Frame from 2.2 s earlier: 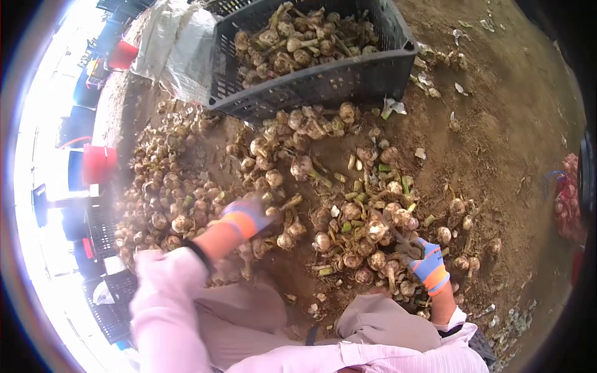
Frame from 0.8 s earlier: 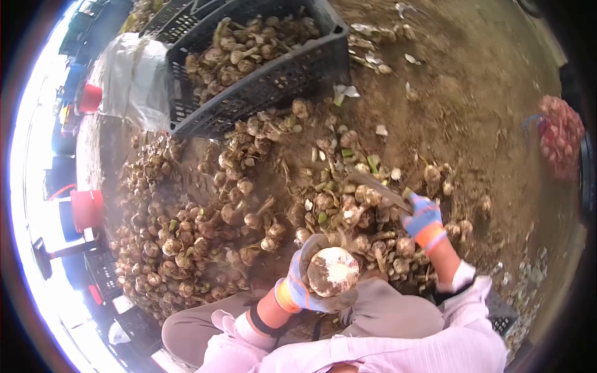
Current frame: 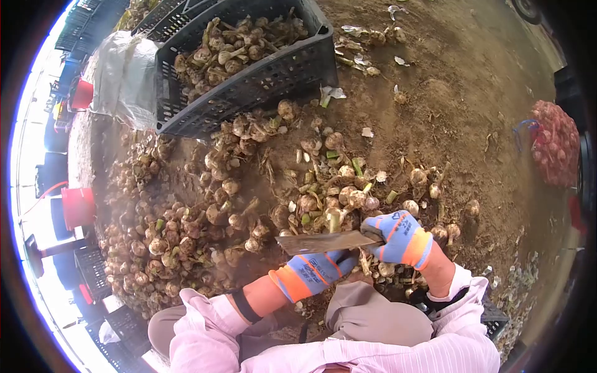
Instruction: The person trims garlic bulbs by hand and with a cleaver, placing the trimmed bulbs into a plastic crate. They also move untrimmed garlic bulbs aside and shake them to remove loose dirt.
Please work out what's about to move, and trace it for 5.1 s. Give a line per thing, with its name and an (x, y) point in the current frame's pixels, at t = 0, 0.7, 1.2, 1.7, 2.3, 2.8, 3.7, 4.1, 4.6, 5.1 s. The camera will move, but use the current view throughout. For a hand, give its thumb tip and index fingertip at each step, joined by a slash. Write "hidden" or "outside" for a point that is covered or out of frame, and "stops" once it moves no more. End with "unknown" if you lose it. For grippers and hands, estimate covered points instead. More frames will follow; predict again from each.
steel cleaver: (322, 242) (232, 150) (332, 165) (321, 269) (405, 185) (351, 231) (374, 183) (359, 210) (348, 221) (357, 213)
garlic bulb: hidden (275, 113) (291, 197) (337, 238) (342, 251) (334, 237) (340, 284) (336, 249) (294, 254) hidden
left hand: (339, 266)/(356, 254) (151, 275)/(144, 268) (304, 214)/(290, 189) (325, 256)/(336, 230) (362, 275)/(342, 214) (342, 263)/(336, 221) (346, 291)/(358, 258) (331, 267)/(341, 238) (299, 284)/(314, 258) (168, 229)/(158, 219)
right hand: (370, 243)/(369, 234) (277, 144)/(271, 128) (317, 221)/(312, 213) (373, 278)/(375, 253) (381, 241)/(380, 238) (369, 253)/(371, 230) (400, 211)/(401, 204) (394, 230)/(393, 217) (388, 236)/(385, 220) (367, 228)/(366, 213)

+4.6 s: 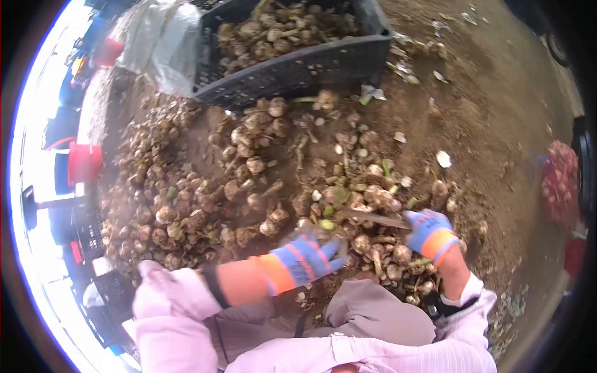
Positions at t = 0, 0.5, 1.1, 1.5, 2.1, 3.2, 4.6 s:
steel cleaver: (373, 218) (384, 212) (355, 199) (301, 243) (356, 223) (397, 226) (368, 206)
garlic bulb: hidden hidden (290, 174) (326, 211) (342, 250) (342, 244) hidden
left hand: (324, 273)/(344, 249) (184, 199)/(173, 187) (283, 186)/(281, 159) (314, 246)/(325, 215) (348, 273)/(358, 242) (340, 261)/(361, 246) (250, 196)/(236, 182)
right hand: (409, 239)/(408, 223) (391, 228)/(392, 213) (369, 227)/(373, 217) (355, 251)/(355, 227) (404, 233)/(408, 222) (414, 244)/(412, 229) (379, 235)/(379, 225)

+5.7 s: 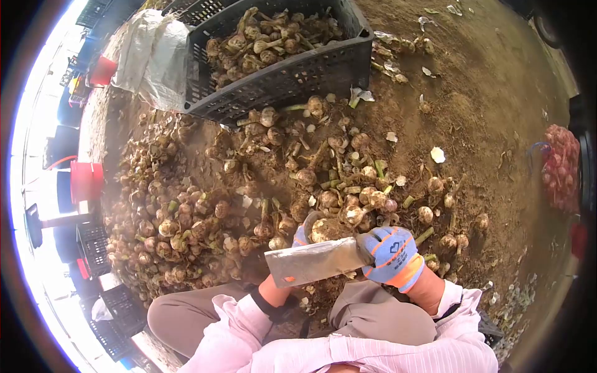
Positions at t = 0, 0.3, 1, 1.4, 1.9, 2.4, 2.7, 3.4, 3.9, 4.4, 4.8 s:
steel cleaver: (312, 262) (415, 198) (343, 242) (395, 233) (374, 233) (311, 248) (313, 254) (383, 176) (332, 249) (393, 213) (380, 231)
garlic bulb: (329, 232) (332, 261) (348, 252) (268, 259) hidden hidden hidden hidden hidden hidden hidden
garlic bulb: (262, 229) (262, 229) (262, 229) (262, 229) (266, 223) (320, 226) (333, 227) (348, 239) (348, 257) hidden hidden
left hand: (340, 256)/(336, 221) (350, 277)/(343, 234) (354, 264)/(365, 248) (263, 270)/(267, 268) (260, 236)/(272, 223) (311, 232)/(315, 212) (334, 240)/(331, 217) (362, 259)/(346, 208) (351, 265)/(367, 252) (179, 269)/(170, 256) (258, 138)/(249, 133)
right hand: (363, 268)/(365, 247) (406, 215)/(407, 207) (389, 247)/(383, 233) (404, 247)/(404, 235) (374, 242)/(374, 232) (358, 258)/(359, 236) (360, 266)/(365, 246) (366, 240)/(364, 221) (380, 256)/(375, 240) (403, 245)/(403, 236) (390, 257)/(394, 246)

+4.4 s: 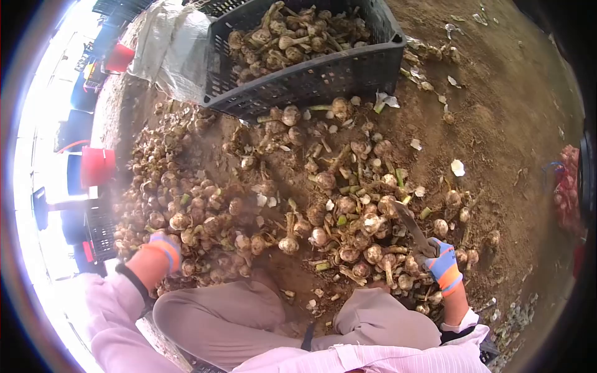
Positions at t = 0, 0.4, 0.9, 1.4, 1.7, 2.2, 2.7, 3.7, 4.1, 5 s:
steel cleaver: (410, 225) (396, 242) (331, 253) (339, 266) (423, 208) (363, 258) (445, 205) (407, 238) (384, 258) (340, 263)
garlic bulb: hidden (270, 129) (342, 222) (356, 234) (362, 249) (364, 234) (377, 255) hidden hidden hidden
garlic bulb: (291, 116) (291, 116) (291, 116) (291, 116) (291, 116) (291, 116) (291, 116) (291, 116) (297, 117) (362, 235)
left hand: (189, 265)/(180, 251) (278, 136)/(268, 130) (333, 236)/(343, 213) (363, 265)/(369, 233) (377, 283)/(378, 229) (366, 250)/(370, 228) (399, 285)/(389, 231) (251, 273)/(256, 265) (302, 130)/(282, 115) (366, 262)/(370, 230)
right hand: (417, 257)/(418, 248) (404, 269)/(408, 258) (381, 260)/(378, 233) (387, 272)/(392, 252) (426, 233)/(429, 222) (399, 270)/(401, 246) (418, 246)/(419, 232) (422, 264)/(424, 254) (401, 277)/(401, 266) (389, 278)/(394, 254)

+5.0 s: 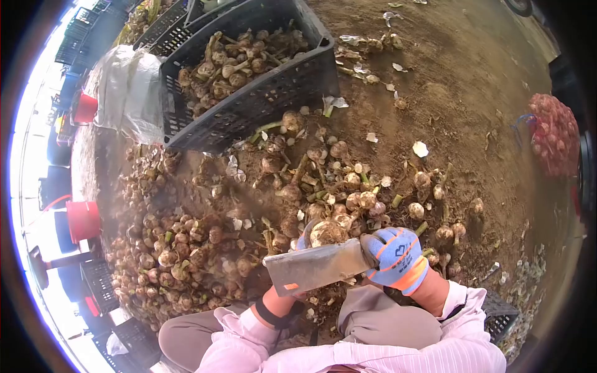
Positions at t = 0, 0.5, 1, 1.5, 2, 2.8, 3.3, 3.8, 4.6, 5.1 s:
steel cleaver: (313, 267) (398, 180) (336, 250) (395, 212) (400, 239) (316, 261) (386, 180) (354, 279) (378, 224) (384, 252)
garlic bulb: (328, 236) (358, 244) (349, 257) hidden hidden hidden hidden hidden hidden hidden
garlic bulb: (292, 121) (292, 121) (292, 121) (292, 121) (292, 123) (331, 232) (352, 243) (346, 246) hidden hidden
left hand: (338, 261)/(337, 230) (365, 265)/(350, 214) (350, 274)/(362, 260) (201, 288)/(200, 278) (301, 139)/(279, 114) (328, 241)/(336, 225) (364, 262)/(345, 215) (350, 264)/(350, 233) (210, 289)/(217, 276) (214, 205)/(217, 192)
right hand: (366, 272)/(364, 247) (382, 243)/(380, 218) (386, 250)/(383, 238) (408, 241)/(409, 234) (405, 264)/(410, 257) (365, 266)/(365, 243) (370, 242)/(365, 224) (367, 262)/(363, 245) (391, 252)/(390, 241) (391, 265)/(391, 254)

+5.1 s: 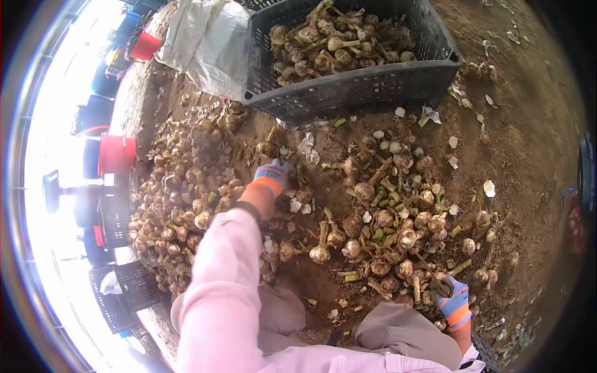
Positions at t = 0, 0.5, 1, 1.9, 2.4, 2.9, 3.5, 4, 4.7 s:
steel cleaver: (433, 278) (431, 271) (391, 259) (479, 225) (410, 272) (493, 245) (502, 215) (407, 289) (472, 255)
garlic bulb: (352, 167) (352, 167) (392, 234) (432, 273) (420, 285) hidden hidden hidden hidden
garlic bulb: (483, 219) (483, 219) (483, 219) (483, 219) (483, 219) (483, 219) (441, 248) (417, 260) (425, 272)
left hand: (275, 179)/(282, 167) (340, 179)/(335, 150) (386, 256)/(388, 227) (434, 292)/(440, 243) (419, 295)/(436, 284) (235, 250)/(235, 237) (458, 271)/(456, 228) (421, 253)/(435, 255) (435, 297)/(442, 248)
right hand: (435, 293)/(438, 282) (430, 286)/(434, 276) (425, 276)/(431, 256) (447, 278)/(448, 261) (447, 286)/(446, 271) (477, 265)/(484, 256) (474, 258)/(465, 250) (439, 305)/(449, 286) (449, 285)/(457, 264)

